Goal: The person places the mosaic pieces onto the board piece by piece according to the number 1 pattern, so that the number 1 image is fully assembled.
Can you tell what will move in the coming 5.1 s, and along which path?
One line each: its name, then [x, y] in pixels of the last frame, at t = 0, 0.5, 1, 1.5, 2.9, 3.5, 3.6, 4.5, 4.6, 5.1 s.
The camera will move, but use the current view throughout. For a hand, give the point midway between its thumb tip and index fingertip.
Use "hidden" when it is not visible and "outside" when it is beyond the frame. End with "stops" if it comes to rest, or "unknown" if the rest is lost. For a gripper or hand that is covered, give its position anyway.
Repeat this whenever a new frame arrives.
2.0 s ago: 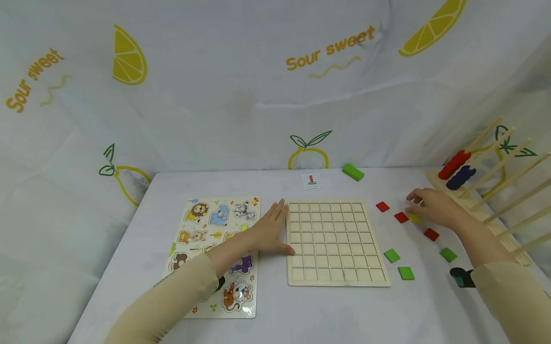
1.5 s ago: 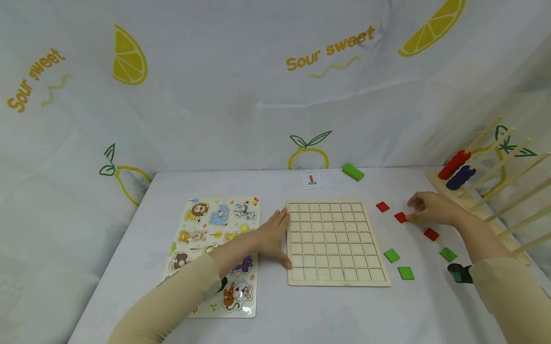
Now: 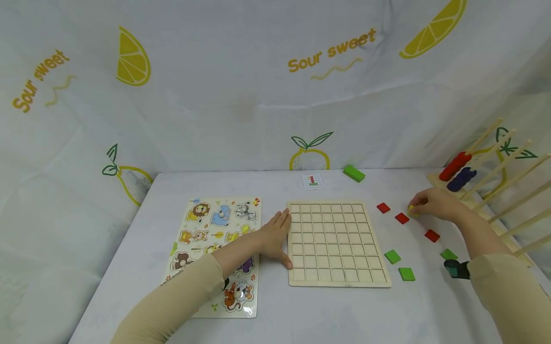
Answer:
yellow triangular mosaic piece: [412, 208] [398, 201] [370, 199] [340, 197] [317, 218] stops
right hand: [418, 211] [402, 203] [379, 199] [348, 196] [324, 216] [324, 217] [324, 217] [325, 216] [325, 214] [344, 196]

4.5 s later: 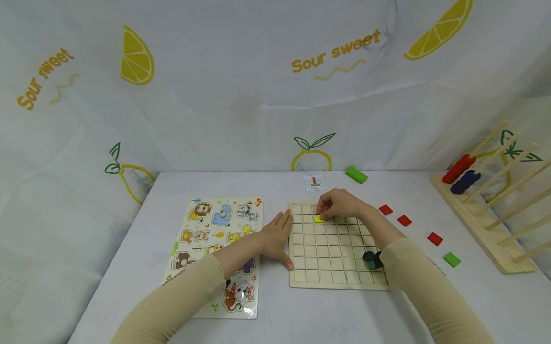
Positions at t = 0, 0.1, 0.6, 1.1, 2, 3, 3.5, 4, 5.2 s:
red square mosaic piece: [386, 209] [386, 209] [386, 209] [386, 209] [386, 209] [385, 209] [384, 208] [386, 206] [371, 201]
right hand: [326, 217] [327, 215] [347, 198] [370, 193] [394, 201] [392, 211] [392, 211] [395, 209] [378, 200]

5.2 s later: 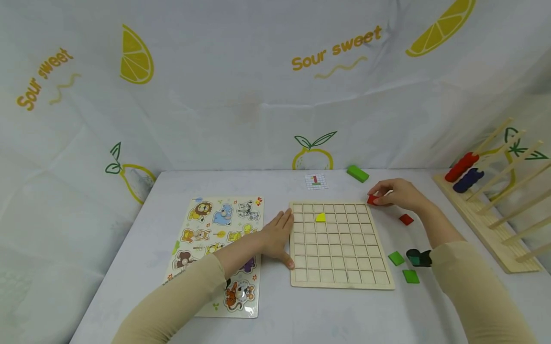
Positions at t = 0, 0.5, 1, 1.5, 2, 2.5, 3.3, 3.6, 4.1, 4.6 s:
red square mosaic piece: [372, 200] [355, 204] [337, 211] [331, 215] stops
right hand: [379, 199] [361, 202] [343, 208] [338, 213] [338, 216] [338, 216] [337, 217] [338, 217] [340, 209] [363, 202]

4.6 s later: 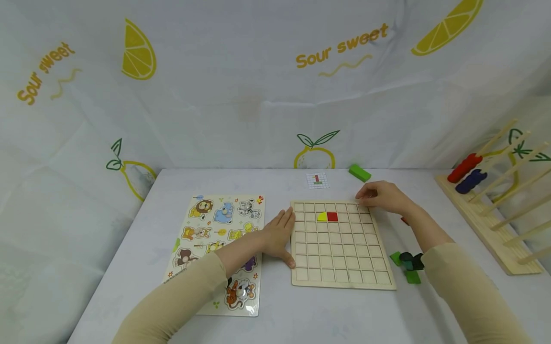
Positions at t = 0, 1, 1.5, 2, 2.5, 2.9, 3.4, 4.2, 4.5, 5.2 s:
red square mosaic piece: [405, 221] [405, 221] [405, 221] [405, 221] [404, 217] [405, 216] [404, 215] [370, 211] [355, 215] [335, 225]
right hand: [365, 201] [407, 211] [415, 218] [415, 220] [413, 219] [414, 219] [413, 216] [377, 211] [362, 213] [344, 222]

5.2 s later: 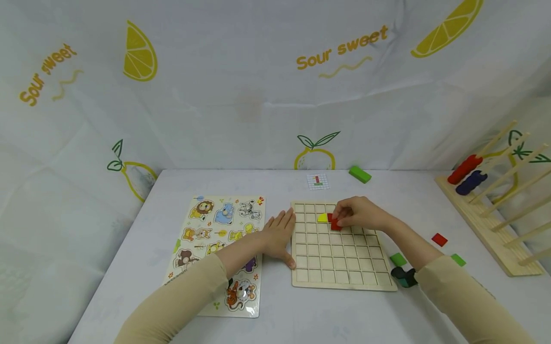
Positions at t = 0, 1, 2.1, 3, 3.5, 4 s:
right hand: [344, 223] [342, 227] [367, 204] [431, 215] [448, 235] [451, 242]

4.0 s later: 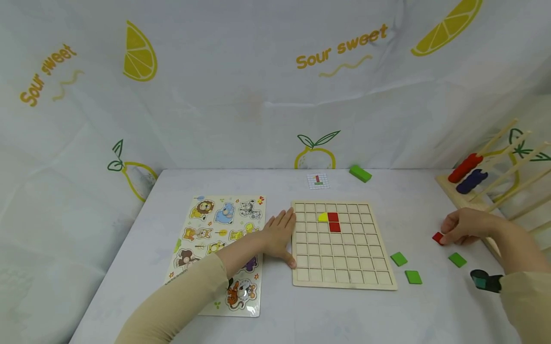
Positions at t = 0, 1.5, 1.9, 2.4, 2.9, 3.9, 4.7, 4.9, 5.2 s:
red square mosaic piece: [438, 237] [427, 228] [409, 220] [388, 218] [368, 221] [341, 231] [337, 238] stops
right hand: [451, 241] [435, 226] [417, 220] [396, 218] [377, 220] [349, 229] [345, 235] stops

